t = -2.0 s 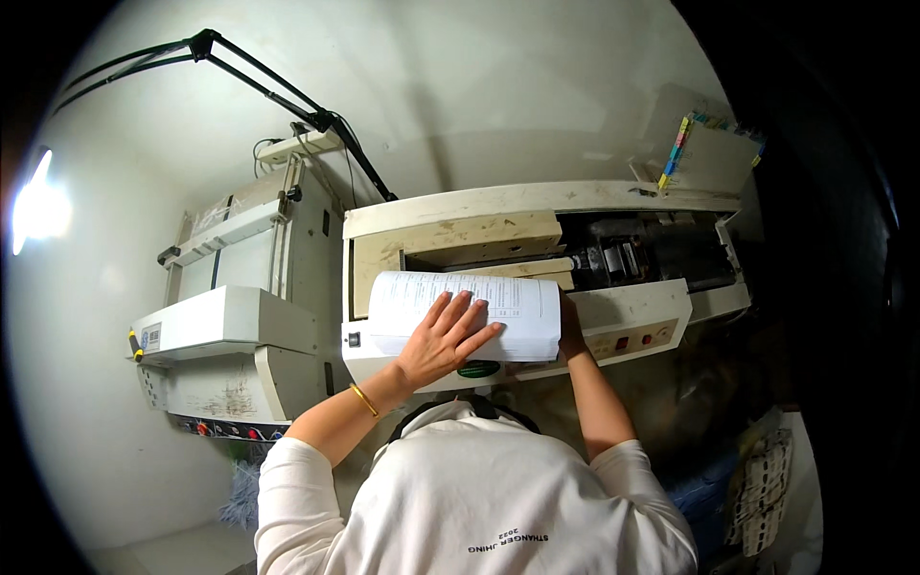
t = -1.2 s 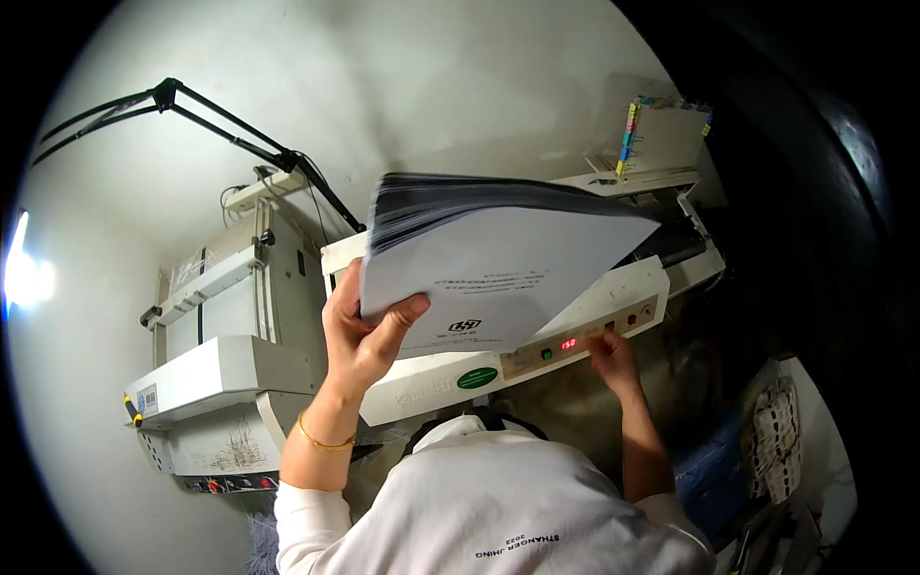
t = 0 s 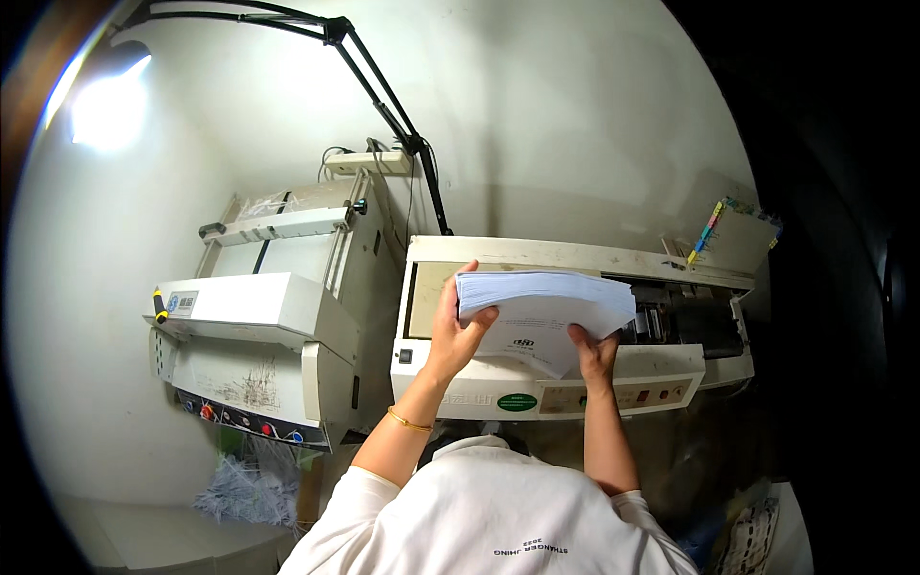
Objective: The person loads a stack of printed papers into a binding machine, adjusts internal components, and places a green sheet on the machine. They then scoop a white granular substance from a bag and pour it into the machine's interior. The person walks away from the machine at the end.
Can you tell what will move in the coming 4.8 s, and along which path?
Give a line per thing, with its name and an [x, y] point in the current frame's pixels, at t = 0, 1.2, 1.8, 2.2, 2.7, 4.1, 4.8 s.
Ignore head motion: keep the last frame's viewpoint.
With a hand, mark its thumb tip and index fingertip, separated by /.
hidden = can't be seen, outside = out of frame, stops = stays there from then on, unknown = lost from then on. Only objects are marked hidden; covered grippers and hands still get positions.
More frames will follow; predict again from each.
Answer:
stack of white printed papers: [543, 313] [549, 319] [543, 318] [552, 318] [542, 329] [528, 326] [559, 262]
left hand: [499, 309]/[470, 260] [502, 318]/[487, 274] [505, 342]/[489, 306] [477, 335]/[452, 308] [475, 338]/[470, 315] [449, 333]/[449, 320] [491, 251]/[493, 243]
right hand: [574, 326]/[585, 304] [592, 324]/[624, 265] [508, 321]/[531, 292] [615, 310]/[636, 282] [609, 346]/[618, 333] [601, 331]/[601, 320] [626, 267]/[627, 256]

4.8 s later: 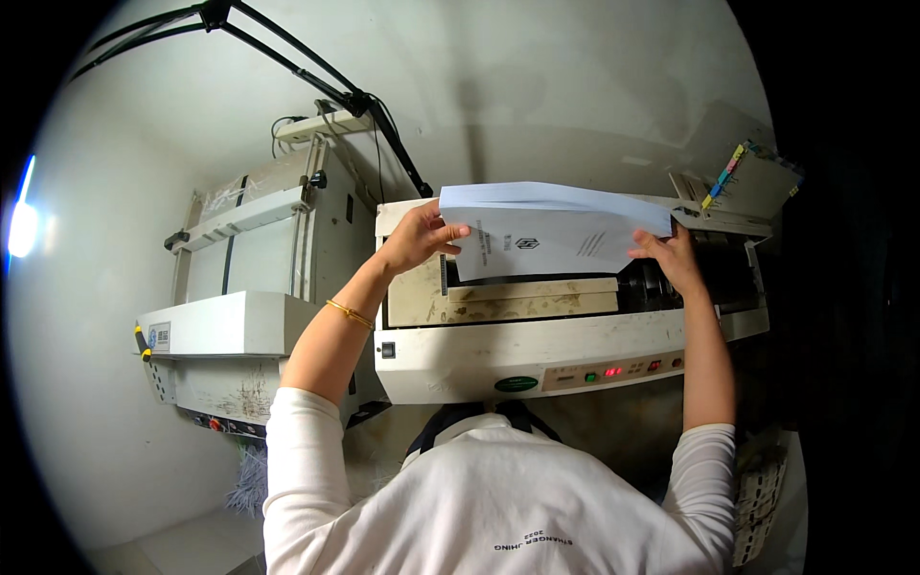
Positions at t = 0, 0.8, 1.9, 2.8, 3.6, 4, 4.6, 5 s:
stack of white printed papers: [553, 230] [533, 261] [519, 263] [515, 264] [520, 258] stops
left hand: [467, 227]/[470, 213] [462, 277]/[463, 261] [395, 326]/[389, 310] [414, 366]/[404, 359] stops
right hand: [636, 232]/[637, 216] [601, 266]/[601, 255] [537, 274]/[521, 254] [537, 270]/[516, 246] [539, 266]/[518, 243] stops

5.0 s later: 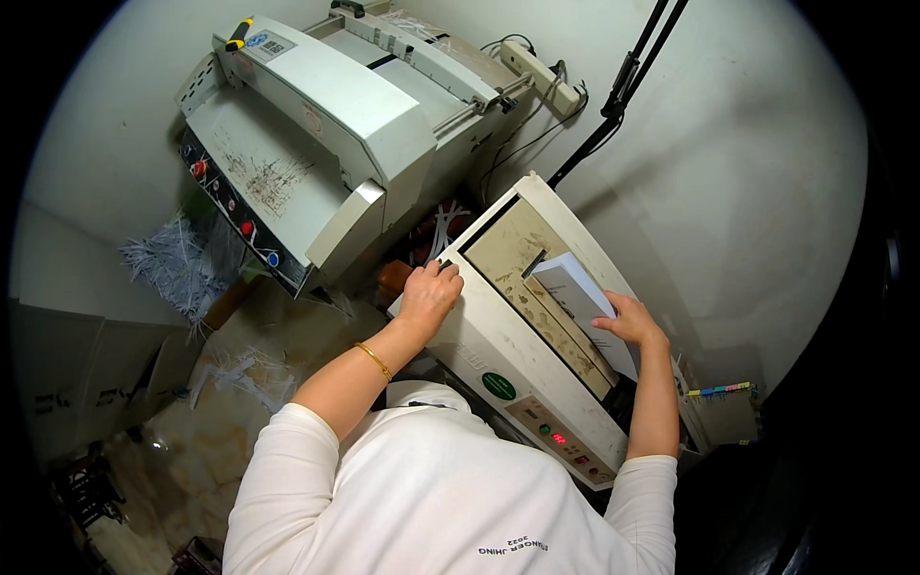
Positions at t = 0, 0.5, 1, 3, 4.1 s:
left hand: [447, 301]/[450, 286] [447, 302]/[451, 285] [448, 298]/[450, 286] [446, 302]/[449, 285] [429, 295]/[447, 266]
right hand: [597, 325]/[598, 297] [597, 324]/[599, 296] [598, 324]/[599, 295] [598, 324]/[602, 300] [624, 364]/[634, 353]

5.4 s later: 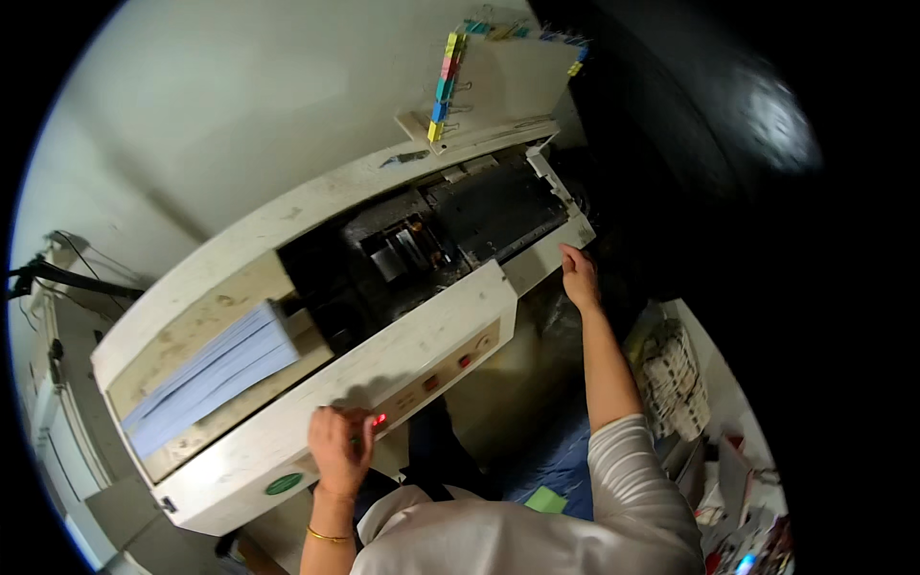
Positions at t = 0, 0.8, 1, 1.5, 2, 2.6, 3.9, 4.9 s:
left hand: [363, 419]/[357, 419] [343, 382]/[349, 400] [343, 384]/[349, 401] [350, 379]/[353, 397] [352, 375]/[356, 391] [358, 369]/[360, 386] [352, 367]/[354, 378] [543, 490]/[545, 485]
right hand: [563, 257]/[561, 243] [531, 202]/[531, 195] [529, 195]/[532, 193] [498, 209]/[500, 210] [399, 234]/[404, 233] [448, 217]/[442, 218] [432, 215]/[440, 213] [414, 482]/[407, 484]

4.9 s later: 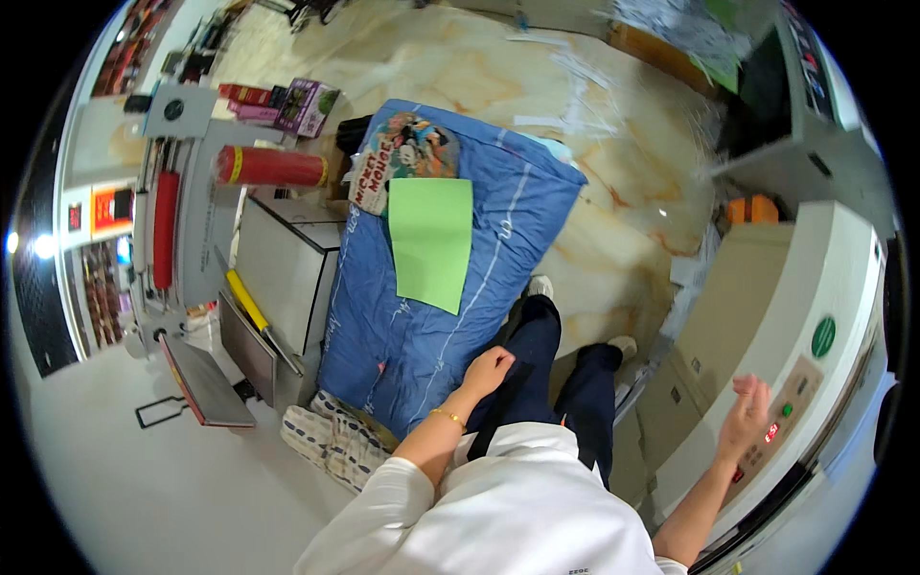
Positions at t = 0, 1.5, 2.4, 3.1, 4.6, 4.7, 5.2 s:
green cover sheet: [430, 241] [431, 270] [536, 259] [736, 472] [635, 549] [638, 542] [621, 527]
left hand: [511, 358]/[508, 360] [440, 254]/[451, 254] [515, 325]/[526, 310] [629, 445]/[673, 452] outside/[668, 564] outside/[660, 563] outside/[642, 573]
right hand: [743, 386]/[745, 377] [460, 257]/[439, 247] [617, 273]/[612, 248] [686, 491]/[696, 483] [623, 573]/[624, 565] outside/[629, 567] outside/[624, 574]

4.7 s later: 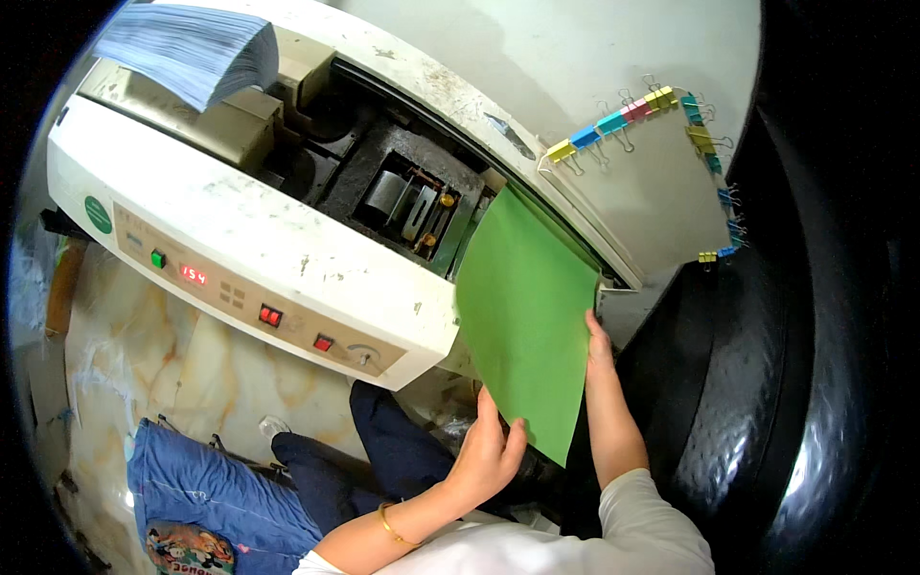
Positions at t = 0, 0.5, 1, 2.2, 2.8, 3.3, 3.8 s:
green cover sheet: [526, 313] [519, 316] [525, 294] [515, 302] [515, 301] [505, 304] [502, 306]
left hand: [521, 424]/[503, 373] [541, 401]/[542, 366] [490, 362]/[493, 310] [482, 367]/[489, 318] [483, 367]/[488, 317] [475, 364]/[481, 316] [474, 360]/[481, 319]
right hand: [584, 315]/[570, 311] [581, 338]/[577, 323] [576, 330]/[573, 313] [567, 337]/[564, 319] [570, 337]/[565, 323] [555, 384]/[560, 367] [551, 381]/[559, 359]

